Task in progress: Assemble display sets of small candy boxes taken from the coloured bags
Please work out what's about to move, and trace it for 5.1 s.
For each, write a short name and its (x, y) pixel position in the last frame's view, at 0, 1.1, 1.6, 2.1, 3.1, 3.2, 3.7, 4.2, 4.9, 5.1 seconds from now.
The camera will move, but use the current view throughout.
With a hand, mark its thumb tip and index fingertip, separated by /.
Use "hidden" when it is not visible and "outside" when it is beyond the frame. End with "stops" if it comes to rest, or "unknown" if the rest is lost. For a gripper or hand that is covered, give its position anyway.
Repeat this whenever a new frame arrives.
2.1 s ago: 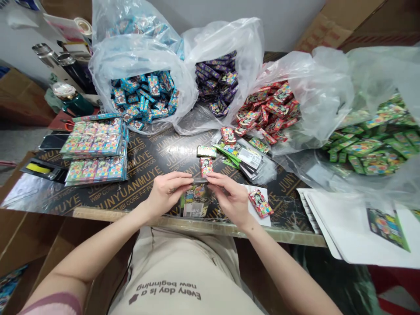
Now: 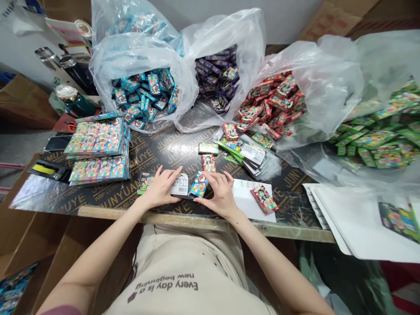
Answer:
clear printed display sleeve: (165, 185) (167, 188) (168, 189) (167, 189) (161, 192) (161, 192) (168, 189) (167, 192) stops
purple candy box: hidden hidden hidden (206, 115) (200, 187) (196, 193) (209, 189) (201, 192) hidden hidden
left hand: (178, 198)/(183, 167) (190, 200)/(195, 182) (193, 199)/(193, 183) (192, 201)/(195, 183) (201, 179)/(199, 170) (199, 182)/(195, 177) (190, 197)/(185, 170) (179, 204)/(180, 169) (181, 203)/(183, 170) (177, 204)/(193, 181)
right hand: (195, 198)/(201, 173) (207, 118)/(209, 110) (228, 83)/(228, 82) (211, 124)/(205, 113) (203, 189)/(202, 166) (203, 193)/(201, 172) (205, 201)/(210, 174) (200, 205)/(203, 179) (210, 184)/(211, 164) (216, 173)/(213, 151)

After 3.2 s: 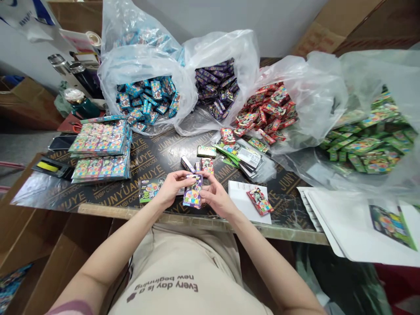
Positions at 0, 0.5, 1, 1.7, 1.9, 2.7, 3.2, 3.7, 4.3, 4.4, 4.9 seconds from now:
clear printed display sleeve: (159, 190) (167, 188) (166, 191) (169, 191) (167, 192) (160, 193) (167, 189) (167, 193) (165, 191) (164, 193) (161, 191)
purple candy box: (193, 192) (206, 188) (199, 191) hidden hidden hidden hidden hidden hidden hidden hidden
red candy box: (207, 165) (207, 165) hidden hidden hidden (218, 170) (199, 190) (197, 195) hidden hidden hidden
green candy box: (207, 151) (207, 151) (207, 151) (207, 151) (207, 151) (207, 151) (207, 151) (207, 151) (206, 150) (204, 152) (188, 185)
left hand: (196, 180)/(193, 176) (188, 197)/(184, 171) (177, 203)/(179, 169) (179, 202)/(182, 170) (175, 204)/(191, 182) (176, 199)/(184, 184) (182, 200)/(189, 168) (181, 208)/(192, 176) (181, 203)/(191, 173) (182, 200)/(190, 177) (190, 176)/(188, 180)
right hand: (200, 191)/(198, 172) (202, 200)/(207, 174) (197, 205)/(200, 179) (207, 183)/(208, 164) (213, 175)/(210, 154) (217, 180)/(220, 159) (203, 200)/(194, 180) (199, 205)/(190, 182) (208, 156)/(208, 143) (209, 154)/(206, 145) (195, 201)/(201, 170)

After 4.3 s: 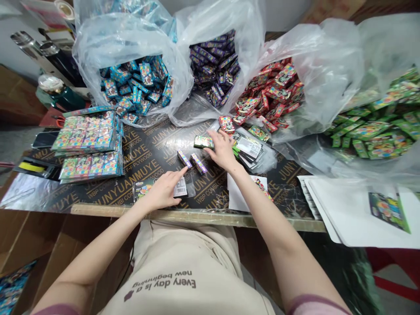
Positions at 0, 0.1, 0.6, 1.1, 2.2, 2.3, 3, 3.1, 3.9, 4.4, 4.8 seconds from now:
clear printed display sleeve: (161, 188) (160, 191) (156, 190) (160, 188) (189, 186) (189, 186) (196, 190) stops
green candy box: (203, 142) (201, 144) (183, 181) (197, 184) (189, 165) (190, 164) (198, 168) (199, 169) hidden hidden hidden
left hand: (178, 198)/(188, 168) (180, 196)/(186, 171) (186, 172)/(185, 176) (172, 203)/(176, 171) (177, 160)/(182, 164) (180, 160)/(183, 161) (194, 167)/(192, 164) (193, 167)/(192, 167) (199, 173)/(206, 173) stops
right hand: (205, 148)/(205, 134) (206, 146)/(203, 136) (192, 198)/(198, 165) (197, 193)/(199, 174) (205, 157)/(208, 151) (209, 156)/(210, 150) (208, 165)/(209, 164) (208, 166)/(209, 165) (239, 174)/(237, 176) stops

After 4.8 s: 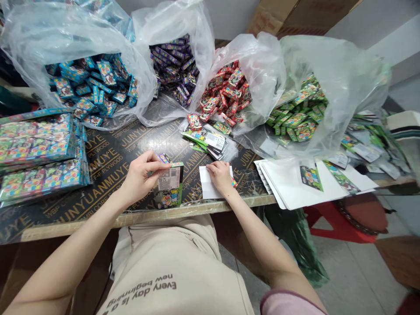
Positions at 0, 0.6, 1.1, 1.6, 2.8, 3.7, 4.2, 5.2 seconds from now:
clear printed display sleeve: (168, 186) (168, 185) (167, 186) (164, 189) (127, 190) (151, 188) (145, 190) (145, 190)
left hand: (165, 168)/(173, 167) (165, 168)/(173, 167) (167, 168)/(171, 168) (162, 173)/(160, 176) (151, 197)/(157, 182) (154, 171)/(153, 169) (151, 175)/(150, 175) (148, 178)/(143, 175)
right hand: (209, 167)/(206, 168) (208, 169)/(206, 170) (210, 156)/(212, 159) (165, 169)/(172, 168) (214, 168)/(213, 171) (166, 167)/(166, 154) (152, 162)/(161, 164) (146, 165)/(149, 156)

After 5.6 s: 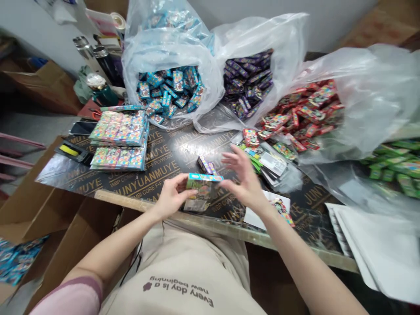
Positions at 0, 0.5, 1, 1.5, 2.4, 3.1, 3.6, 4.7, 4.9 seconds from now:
clear printed display sleeve: (201, 192) (111, 158) (114, 155) stops
clear printed display sleeve: hidden hidden (261, 156) (197, 166) (201, 212) (210, 196) (215, 186) (222, 201) (223, 201)
clear printed display sleeve: hidden hidden (247, 151) (237, 154) stops
left hand: (196, 190)/(197, 181) (132, 171)/(137, 162) (184, 177)/(187, 163) (217, 181)/(207, 156) (214, 216)/(217, 204) (206, 181)/(197, 195) (210, 189)/(208, 180) (218, 188)/(215, 186) (219, 187)/(216, 188)
right hand: (218, 179)/(230, 147) (248, 163)/(259, 152) (262, 157)/(260, 162) (211, 199)/(199, 177) (212, 212)/(208, 188) (213, 196)/(208, 181) (214, 193)/(215, 178) (232, 187)/(230, 183) (232, 189)/(231, 186)

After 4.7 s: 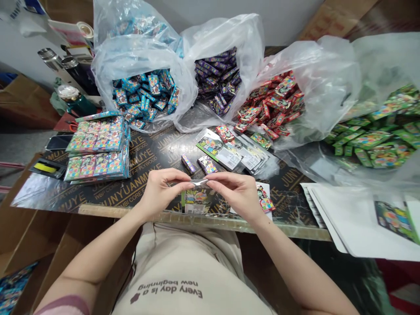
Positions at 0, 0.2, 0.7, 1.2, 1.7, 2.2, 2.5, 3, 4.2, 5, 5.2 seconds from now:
clear printed display sleeve: (196, 197) (196, 197) (191, 192) (158, 188) (156, 188) (156, 189) (158, 189) (150, 182) (162, 186) (163, 189) (164, 190)
blue candy box: hidden hidden hidden hidden (150, 109) (177, 134) (183, 134) (189, 189) (199, 185) (187, 190) hidden
blue candy box: hidden hidden hidden hidden hidden (179, 142) (191, 146) stops
left hand: (194, 184)/(193, 183) (195, 183)/(194, 185) (183, 179)/(187, 179) (153, 188)/(152, 180) (175, 195)/(171, 177) (173, 193)/(171, 178) (170, 207)/(177, 184) (183, 182)/(182, 169) (179, 198)/(180, 166) (180, 203)/(181, 169) (181, 203)/(185, 173)
right hand: (208, 182)/(205, 179) (207, 184)/(206, 181) (205, 178)/(200, 169) (147, 122)/(148, 103) (153, 118)/(146, 113) (179, 142)/(179, 138) (186, 141)/(190, 136) (185, 178)/(184, 178) (200, 198)/(202, 176) (193, 202)/(196, 176) (206, 182)/(203, 160)

